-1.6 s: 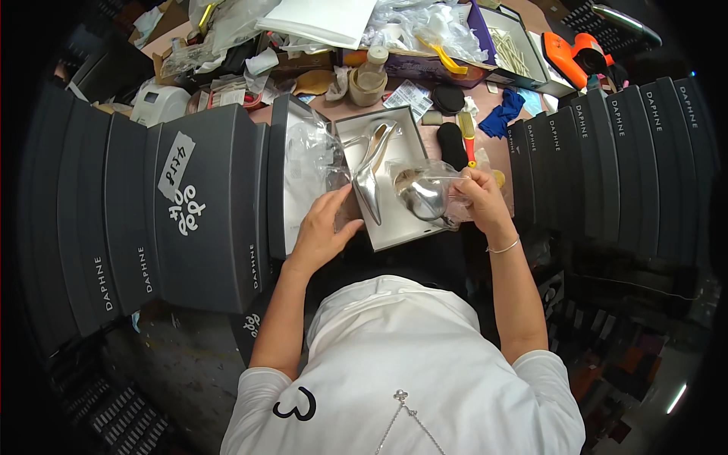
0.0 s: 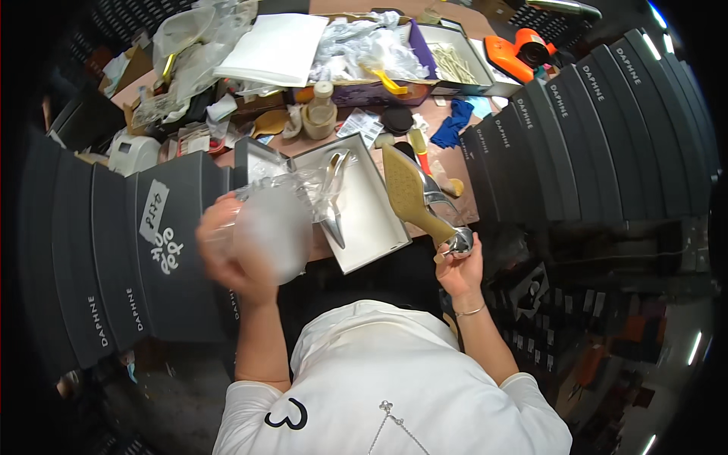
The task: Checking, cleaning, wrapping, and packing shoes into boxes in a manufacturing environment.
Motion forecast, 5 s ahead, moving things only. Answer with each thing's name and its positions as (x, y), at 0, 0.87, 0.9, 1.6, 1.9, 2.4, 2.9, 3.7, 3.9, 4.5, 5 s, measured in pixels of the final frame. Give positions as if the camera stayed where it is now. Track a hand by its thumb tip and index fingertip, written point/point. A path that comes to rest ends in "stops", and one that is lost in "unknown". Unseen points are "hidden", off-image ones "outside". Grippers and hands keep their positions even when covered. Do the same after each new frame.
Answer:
silver slingback high-heel shoe: (332, 196) (332, 196) (332, 196) (332, 196) (332, 196) (332, 196) (332, 196) (337, 193) (341, 196) (376, 215) (315, 237)
silver slingback high-heel shoe: (419, 199) (358, 206) (366, 202) (376, 211) (376, 211) (376, 211) (376, 211) (369, 206) (376, 214) (376, 214) (371, 212)
clear plastic bag: (273, 222) (281, 207) (268, 191) (495, 262) (513, 257) (517, 263) (502, 263) hidden hidden hidden hidden
left hand: (235, 225)/(235, 209) (283, 202)/(269, 187) (274, 197)/(267, 187) (375, 242)/(377, 216) (365, 264)/(365, 240) (377, 269)/(379, 246) (378, 271)/(379, 252) (326, 191)/(325, 177) (321, 189)/(328, 174) (314, 243)/(310, 230) (315, 230)/(328, 219)
right hand: (475, 231)/(451, 230) (367, 242)/(383, 210) (362, 244)/(382, 206) (504, 263)/(505, 260) (526, 257)/(541, 253) (521, 269)/(522, 265) (508, 268)/(513, 263) (378, 256)/(381, 231) (395, 231)/(396, 202) (418, 247)/(420, 218) (383, 233)/(378, 202)

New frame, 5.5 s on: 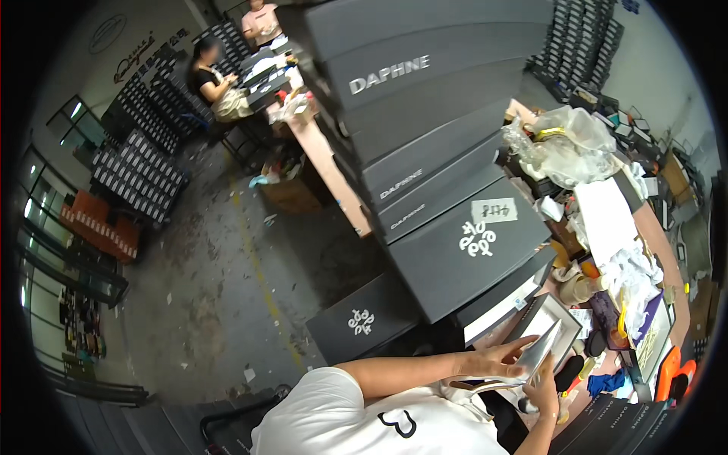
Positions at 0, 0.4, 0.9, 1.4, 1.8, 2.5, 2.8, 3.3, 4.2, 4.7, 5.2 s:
silver slingback high-heel shoe: (518, 364) (537, 354) (552, 355) (546, 353) (549, 363) (542, 376) (542, 377) (518, 363) (527, 351) (521, 356) (516, 349)
silver slingback high-heel shoe: (535, 392) (555, 387) (557, 386) (537, 333) stops
yellow and white cleaning cloth: (564, 408) (564, 408) (564, 408) (564, 408) (566, 407) (557, 411) (543, 391) (538, 365) (548, 359) (543, 388) (615, 327)
left hand: (522, 370)/(537, 339) (547, 317)/(550, 352) (559, 326)/(553, 352) (543, 323)/(541, 345) (546, 339)/(550, 353) (550, 355)/(550, 367) (550, 357)/(556, 368) (528, 339)/(535, 352) (532, 326)/(541, 341) (535, 329)/(542, 350) (519, 326)/(525, 344)
right hand: (527, 385)/(556, 351) (526, 427)/(542, 391) (542, 419)/(543, 389) (540, 383)/(558, 377) (554, 408)/(563, 403) (568, 410)/(565, 402) (554, 393)/(549, 384) (526, 387)/(554, 364) (545, 384)/(556, 359) (555, 374)/(561, 361) (608, 315)/(617, 306)

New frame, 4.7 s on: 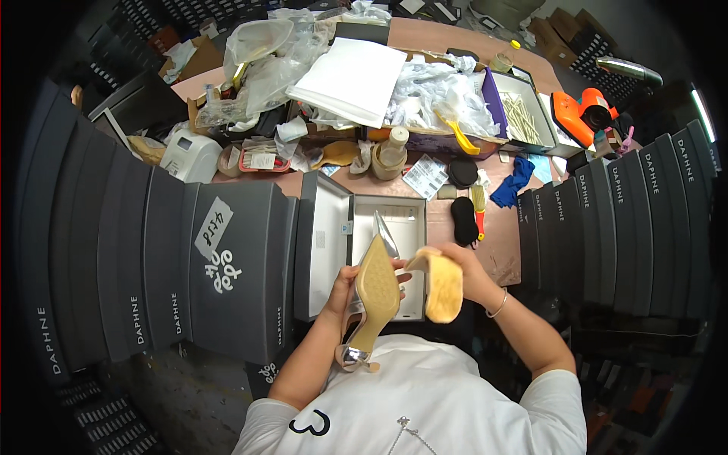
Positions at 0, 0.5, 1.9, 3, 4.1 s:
silver slingback high-heel shoe: (374, 296) (371, 289) (374, 308) (382, 316) (373, 331)
yellow and white cleaning cloth: (439, 282) (458, 149) (479, 154) (414, 310) (394, 306)
small clear plastic bottle: (392, 150) (392, 150) (431, 142) (393, 153) (393, 153)
left hand: (360, 262)/(397, 258) (353, 264)/(383, 262) (366, 280)/(387, 276) (388, 257)/(410, 260) (369, 278)/(396, 270)
right hand: (431, 268)/(424, 251) (435, 156)/(437, 138) (477, 153)/(490, 140) (413, 290)/(406, 271) (395, 287)/(388, 262)

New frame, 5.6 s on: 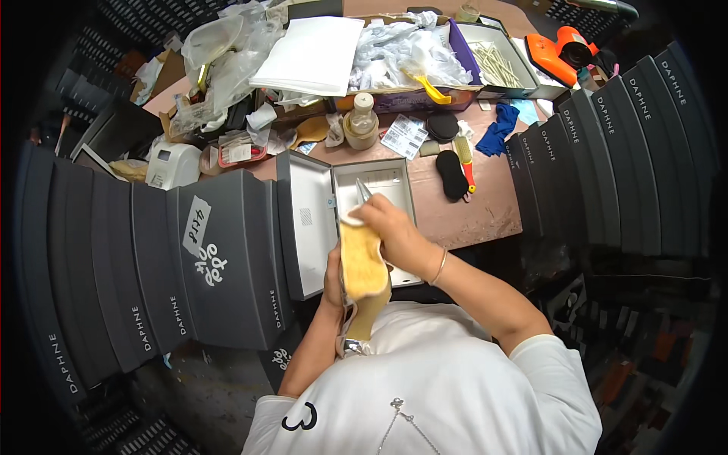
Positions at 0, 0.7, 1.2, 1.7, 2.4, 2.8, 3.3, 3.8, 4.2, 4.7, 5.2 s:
silver slingback high-heel shoe: (362, 300) (355, 269) (348, 257) (360, 249) (359, 266) (323, 213) (331, 224) stops
silver slingback high-heel shoe: (364, 192) (364, 192) (364, 192) (364, 192) (364, 192) (369, 221) (384, 214) (375, 256) (385, 266) (375, 262) (378, 257)
yellow and white cleaning cloth: (362, 257) (375, 318) (414, 225) (405, 303) (410, 240) (369, 278) (389, 297) (438, 285) (392, 309) (379, 303) (395, 288)
left hand: (335, 242)/(370, 232) (333, 234)/(367, 223) (317, 215)/(345, 199) (329, 208)/(358, 195) (334, 221)/(356, 204) (329, 170)/(303, 150) (384, 205)/(368, 191) (362, 214)/(392, 206) (369, 235)/(394, 219) (351, 228)/(378, 217) (359, 227)/(392, 211)
right hand: (369, 256)/(352, 237) (375, 278)/(361, 266) (406, 213)/(399, 198) (399, 290)/(391, 267) (412, 228)/(403, 215) (377, 264)/(374, 256) (389, 273)/(387, 266) (429, 261)/(423, 233) (392, 300)/(375, 291) (381, 277)/(368, 258) (396, 283)/(389, 265)

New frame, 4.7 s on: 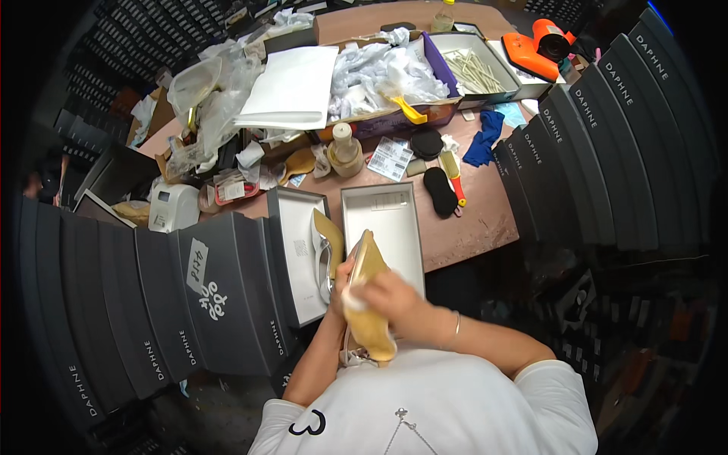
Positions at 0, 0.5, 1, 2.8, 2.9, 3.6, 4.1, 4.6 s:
silver slingback high-heel shoe: (364, 284) (361, 286) (359, 293) (364, 293) (360, 292) (355, 264) (365, 274) (377, 281)
yellow and white cleaning cloth: (369, 324) (384, 309) (387, 293) (393, 298) (389, 305) (434, 245) (393, 280) (387, 278)
left hand: (340, 252)/(368, 238) (345, 253)/(378, 232) (351, 253)/(382, 232) (350, 253)/(382, 230) (347, 253)/(381, 230) (326, 228)/(358, 216) (341, 228)/(371, 228) (361, 231)/(386, 226)
right hand: (369, 299)/(354, 283) (385, 304)/(376, 288) (386, 282)/(379, 265) (394, 291)/(382, 275) (393, 295)/(381, 282) (424, 232)/(421, 219) (384, 266)/(371, 246) (400, 259)/(378, 251)

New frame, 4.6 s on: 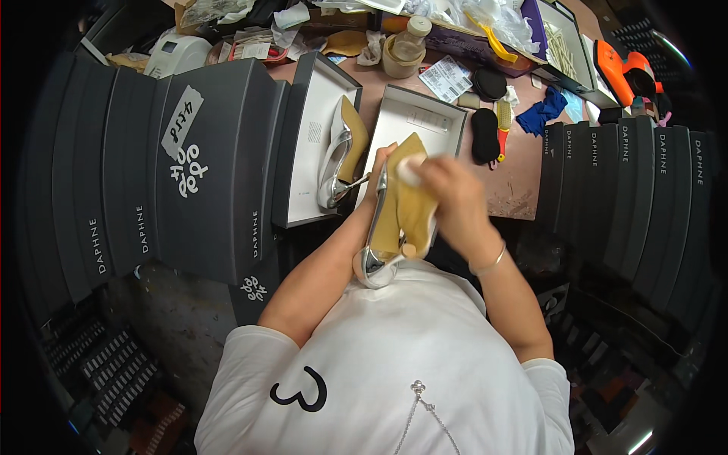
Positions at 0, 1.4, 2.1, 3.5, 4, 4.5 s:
silver slingback high-heel shoe: (342, 150) (342, 150) (352, 162) (419, 163) (414, 185) (406, 208)
silver slingback high-heel shoe: (392, 205) (432, 148) (459, 133) stops
yellow and white cleaning cloth: (415, 207) (471, 226) (462, 224) (459, 254) (451, 272) (443, 259)
left hand: (399, 143)/(428, 149) (402, 111)/(419, 100) (355, 160)/(347, 150) (369, 135)/(401, 146) (379, 149)/(422, 157) (399, 147)/(440, 168)
right hand: (435, 192)/(419, 173) (467, 206)/(468, 188) (454, 206)/(456, 187) (423, 232)/(413, 219) (417, 255)/(403, 233) (451, 243)/(452, 219)

